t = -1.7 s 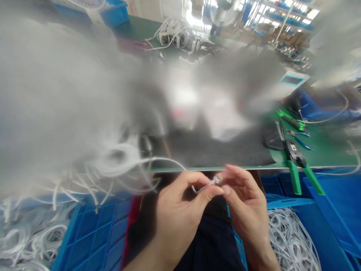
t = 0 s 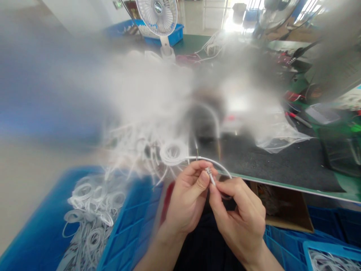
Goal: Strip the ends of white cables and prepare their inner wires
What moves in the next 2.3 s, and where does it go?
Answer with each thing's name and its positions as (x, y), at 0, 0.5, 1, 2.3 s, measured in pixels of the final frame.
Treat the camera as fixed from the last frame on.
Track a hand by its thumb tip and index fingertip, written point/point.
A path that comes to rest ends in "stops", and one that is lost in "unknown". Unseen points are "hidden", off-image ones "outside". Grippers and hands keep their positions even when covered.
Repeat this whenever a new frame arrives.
clear plastic connector plug: (208, 171) (207, 170) (207, 157) hidden
left hand: (211, 173)/(209, 168) (209, 172)/(208, 167) (200, 173)/(202, 163) (208, 175)/(207, 176)
right hand: (215, 188)/(213, 194) (213, 188)/(211, 195) (209, 176)/(206, 178) (204, 148)/(203, 148)

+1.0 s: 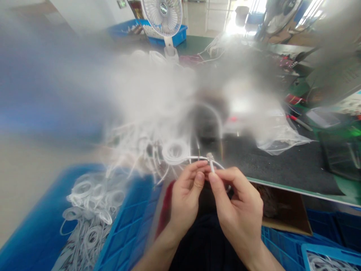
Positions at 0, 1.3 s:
left hand: (202, 172)/(204, 163) (209, 175)/(208, 176)
right hand: (211, 176)/(209, 178) (206, 148)/(205, 148)

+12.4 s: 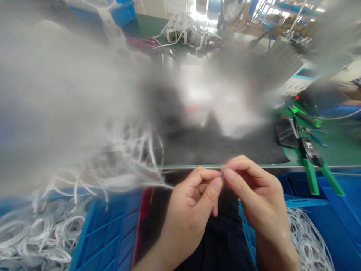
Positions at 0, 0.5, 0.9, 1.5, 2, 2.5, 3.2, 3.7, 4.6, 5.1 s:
white cable: (170, 187) (169, 187) (171, 186) (172, 186) (172, 187) (172, 188) (171, 189) (160, 187) (163, 189) (163, 188)
left hand: (221, 179)/(222, 183) (220, 178)/(223, 185) (221, 181)/(226, 186) (216, 179)/(221, 186) (216, 183)/(224, 177) (215, 183)/(222, 180) (215, 184)/(222, 179) (205, 175)/(211, 176) (210, 180)/(215, 179) (209, 180)/(215, 180)
right hand: (226, 173)/(225, 177) (225, 171)/(226, 176) (225, 174)/(227, 178) (222, 173)/(226, 179) (226, 178)/(225, 175) (226, 181)/(225, 180) (232, 183)/(221, 183) (232, 171)/(229, 166) (216, 171)/(216, 177) (214, 170)/(216, 176)

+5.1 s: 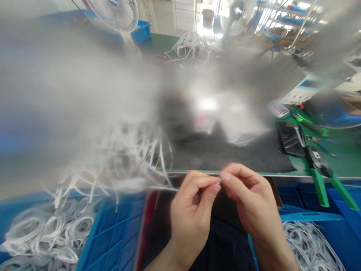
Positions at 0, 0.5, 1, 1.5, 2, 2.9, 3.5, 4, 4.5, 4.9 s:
white cable: (174, 190) (173, 190) (172, 189) (173, 191) (172, 190) (201, 188) (206, 188) (208, 185) (207, 181) (213, 178)
left hand: (216, 184)/(222, 184) (216, 182)/(219, 183) (216, 185)/(221, 185) (217, 182)/(221, 187) (215, 181)/(219, 185) (218, 182)/(220, 191) (221, 184)/(222, 193) (222, 183)/(224, 192) (222, 179)/(223, 186) (224, 178)/(226, 183)
right hand: (221, 175)/(222, 181) (223, 179)/(224, 185) (225, 183)/(226, 189) (227, 187)/(228, 193) (223, 188)/(224, 196) (225, 182)/(229, 190) (225, 181)/(225, 184) (228, 175)/(232, 189) (227, 172)/(229, 184) (233, 176)/(233, 184)

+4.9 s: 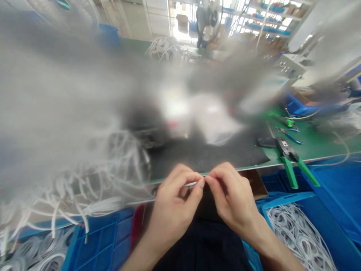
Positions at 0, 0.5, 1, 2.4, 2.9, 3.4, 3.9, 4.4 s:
white cable: (191, 184) (198, 182) (202, 181) (229, 169) (255, 158) (251, 164) (249, 167) (249, 167)
green-handled crimping tool: (290, 156) (290, 156) (290, 156) (296, 159) (285, 165) (274, 172) (264, 171) (263, 171)
left hand: (202, 181)/(204, 186) (212, 178)/(213, 187) (216, 180)/(217, 187) (239, 169)/(243, 176) (269, 159)/(272, 165) (262, 165)/(266, 172) (260, 169)/(264, 176) (259, 169)/(264, 175)
right hand: (210, 179)/(211, 186) (219, 173)/(218, 184) (224, 174)/(226, 185) (277, 163)/(279, 163) unknown

